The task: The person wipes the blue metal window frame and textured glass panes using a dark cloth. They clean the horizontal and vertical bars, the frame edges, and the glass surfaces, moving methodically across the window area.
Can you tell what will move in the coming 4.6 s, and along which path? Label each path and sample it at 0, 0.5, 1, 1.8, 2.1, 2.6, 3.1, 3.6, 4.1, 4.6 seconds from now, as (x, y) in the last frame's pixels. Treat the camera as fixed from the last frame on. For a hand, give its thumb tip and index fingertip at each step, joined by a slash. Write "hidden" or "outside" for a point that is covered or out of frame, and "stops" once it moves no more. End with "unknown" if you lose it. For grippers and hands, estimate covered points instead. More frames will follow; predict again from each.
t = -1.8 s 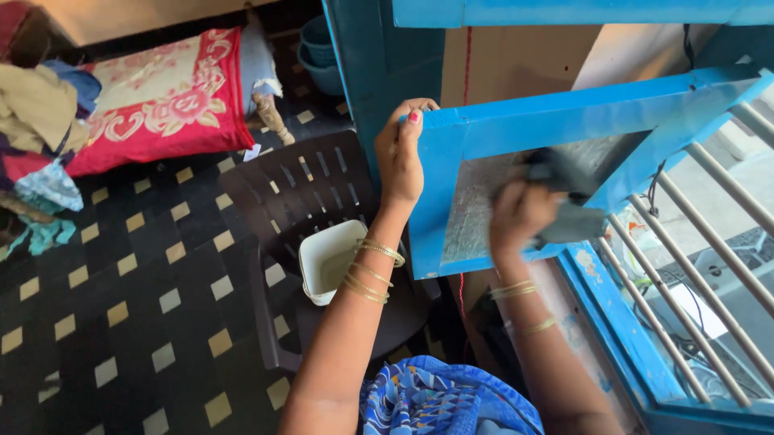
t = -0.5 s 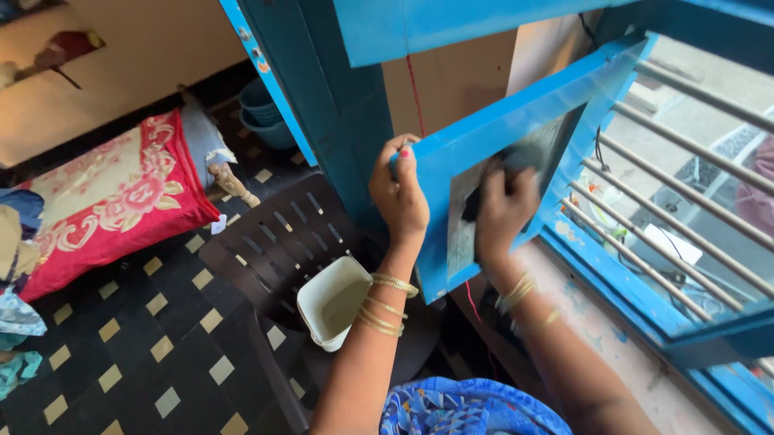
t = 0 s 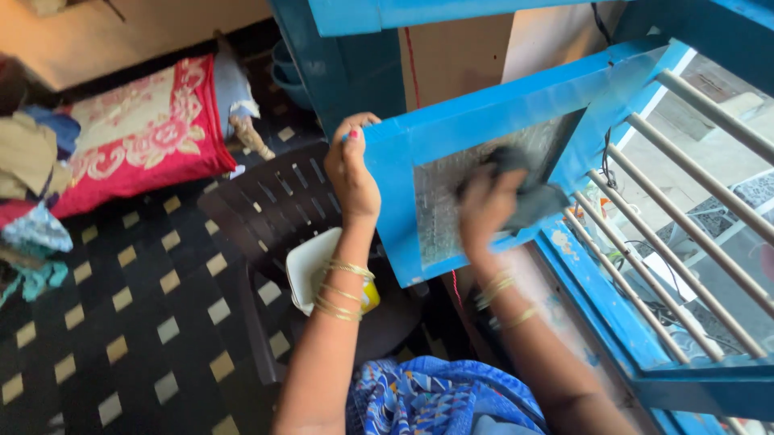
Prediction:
dark cloth: (520, 187) (521, 211) (524, 225) (453, 240) (436, 252) (436, 261) (422, 155) (606, 71) (482, 135) (505, 149)
small blue window shutter with textured glass: (496, 181) (504, 181) (505, 187) (505, 186) (501, 188) (496, 191) (512, 190) (494, 201) (493, 205) (484, 214)
left hand: (352, 130)/(377, 125) (350, 134)/(378, 129) (354, 136)/(381, 133) (347, 138)/(375, 133) (344, 137)/(373, 131) (346, 136)/(375, 130) (351, 145)/(374, 144) (341, 155)/(372, 147) (324, 164)/(368, 153) (328, 186)/(385, 169)
right hand: (483, 170)/(493, 165) (472, 200)/(484, 203) (524, 219)/(539, 211) (437, 242)/(448, 232) (422, 253)/(439, 244) (419, 274)/(428, 258) (390, 194)/(396, 165) (570, 94)/(603, 65) (467, 154)/(463, 115) (477, 166)/(490, 134)

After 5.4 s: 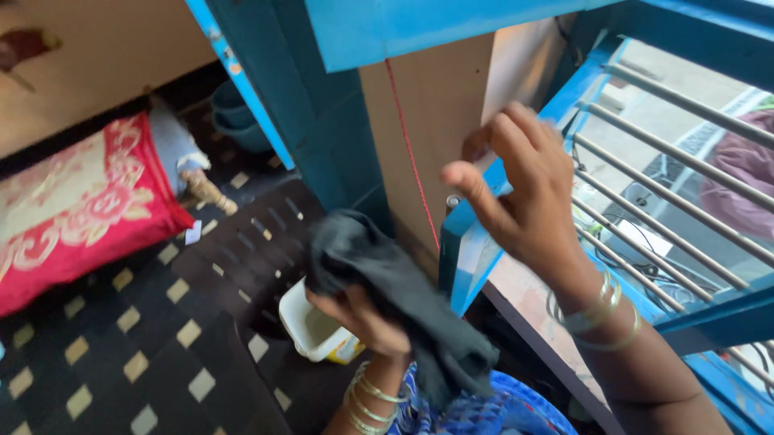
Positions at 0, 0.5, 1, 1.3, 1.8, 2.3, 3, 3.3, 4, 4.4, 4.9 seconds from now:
dark cloth: (393, 296) (583, 307) (684, 259) (635, 170) (642, 100) (567, 183) (577, 143) (529, 224) (613, 184) (605, 200) (556, 264)
small blue window shutter with textured glass: (520, 193) (601, 220) (683, 215) (707, 197) (716, 195) (711, 198) (678, 199) (668, 192) (676, 188) (682, 196) (681, 203)
left hand: (354, 279)/(341, 251) (582, 330)/(577, 282) (684, 289)/(682, 238) (671, 216)/(672, 191) (641, 104)/(641, 70) (575, 183)/(567, 164) (603, 163)/(587, 139) (548, 217)/(538, 215) (649, 207)/(636, 187) (649, 219)/(641, 195) (589, 274)/(580, 259)
right hand: (444, 173)/(483, 166) outside/(647, 263) outside outside outside outside outside outside outside outside outside

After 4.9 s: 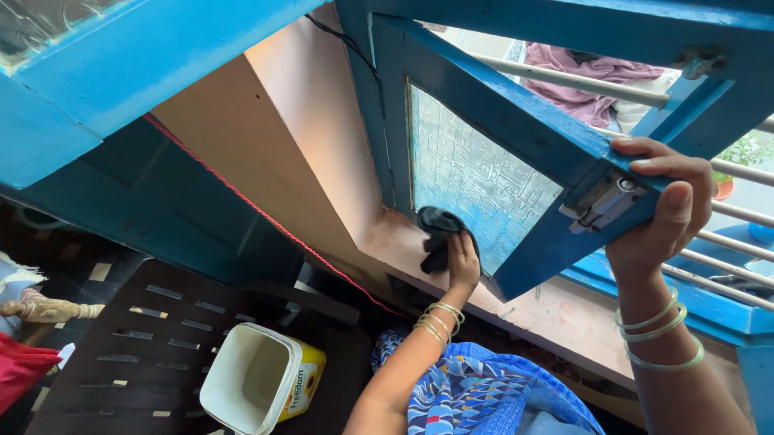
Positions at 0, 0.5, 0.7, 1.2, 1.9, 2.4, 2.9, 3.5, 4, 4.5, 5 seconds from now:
dark cloth: (440, 232) (391, 101) (390, 93) (411, 234) (537, 298) (465, 321) (312, 289) (289, 323) (102, 351) (130, 261) (298, 128)
small blue window shutter with textured glass: (481, 175) (493, 178) (496, 174) (486, 170) (488, 172) (442, 198) (316, 216) (247, 254) (241, 227) (216, 272) (221, 264)
left hand: (469, 231)/(459, 217) (435, 106)/(429, 93) (425, 103)/(416, 86) (428, 220)/(429, 227) (515, 259)/(534, 265) (455, 290)/(475, 286) (360, 326)/(356, 295) (323, 327)/(321, 314) (196, 375)/(182, 302) outside/(34, 270) outside
right hand: (685, 194)/(638, 165) (691, 204)/(640, 177) (690, 203)/(647, 175) (677, 210)/(643, 178) (703, 202)/(652, 176) (609, 281)/(543, 242) (379, 316)/(315, 266) (254, 337)/(206, 287) (257, 294)/(238, 215) (139, 273)/(139, 249) (223, 99)/(242, 105)

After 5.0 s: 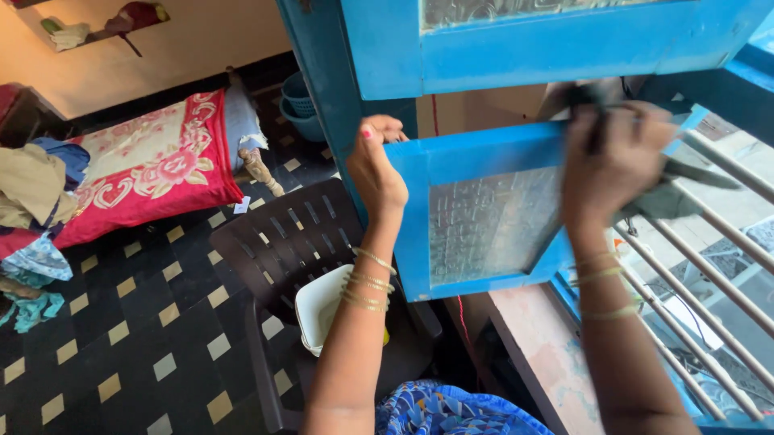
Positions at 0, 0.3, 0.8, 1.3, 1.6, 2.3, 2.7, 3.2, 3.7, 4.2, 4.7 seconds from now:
dark cloth: (635, 163) (421, 159) (579, 203) (625, 123) (442, 138) (460, 201) (411, 235) (422, 264) (427, 174) (448, 280) (439, 253)
small blue window shutter with textured glass: (508, 220) (522, 216) (507, 219) (499, 221) (494, 215) (472, 219) (466, 222) (472, 220) (497, 214) (506, 220) (514, 221)
left hand: (365, 130)/(397, 125) (362, 132)/(384, 107) (355, 130)/(382, 105) (363, 128)/(387, 105) (356, 133)/(382, 103) (348, 138)/(378, 112) (359, 137)/(388, 113) (370, 125)/(383, 113) (380, 116)/(380, 112) (378, 119)/(384, 122) (375, 121)/(383, 123)
right hand: (594, 115)/(603, 126) (436, 161)/(447, 144) (517, 151)/(506, 128) (640, 135)/(641, 127) (442, 161)/(437, 138) (431, 197)/(429, 181) (418, 242)/(405, 226) (417, 276)/(401, 264) (446, 181)/(431, 170) (440, 297)/(420, 290) (447, 255)/(434, 244)

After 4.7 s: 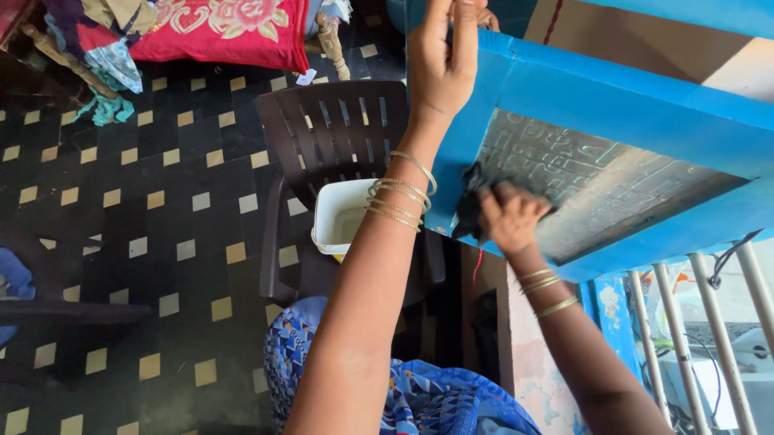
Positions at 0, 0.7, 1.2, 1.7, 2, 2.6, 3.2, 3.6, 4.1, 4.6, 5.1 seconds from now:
dark cloth: (481, 196) (635, 154) (532, 213) (520, 235) (592, 166) (677, 167) (562, 256) (467, 229) (556, 257) outside (616, 76)
small blue window shutter with textured glass: (587, 181) (613, 172) (619, 168) (622, 172) (632, 169) (620, 165) (582, 154) (587, 160) (590, 160) (576, 159) (576, 156)
left hand: outside/(479, 8) outside/(482, 2) outside outside outside outside (435, 99)/(446, 103) (438, 106)/(447, 105) (441, 107)/(447, 102) (438, 104)/(443, 108) (437, 101)/(444, 102)
right hand: (489, 201)/(480, 184) (655, 167)/(648, 162) (537, 230)/(529, 215) (522, 247)/(524, 233) (600, 186)/(621, 178) (695, 194)/(716, 178) (557, 257)/(584, 249) (471, 227)/(489, 227) (562, 250)/(588, 259) (731, 141)/outside (651, 76)/(664, 27)

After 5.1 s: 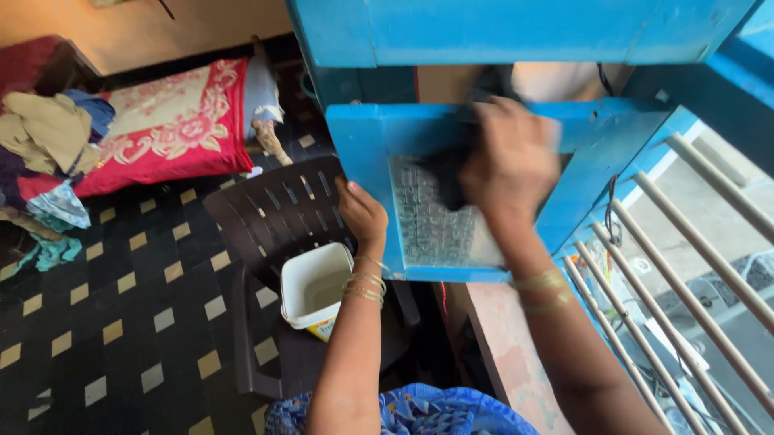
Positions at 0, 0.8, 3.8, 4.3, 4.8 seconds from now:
dark cloth: (466, 145) (443, 22) outside outside hidden
small blue window shutter with textured glass: (472, 203) (457, 221) stops
left hand: (351, 180)/(359, 178) outside outside outside outside
right hand: (491, 140)/(483, 108) (484, 14)/outside outside outside unknown

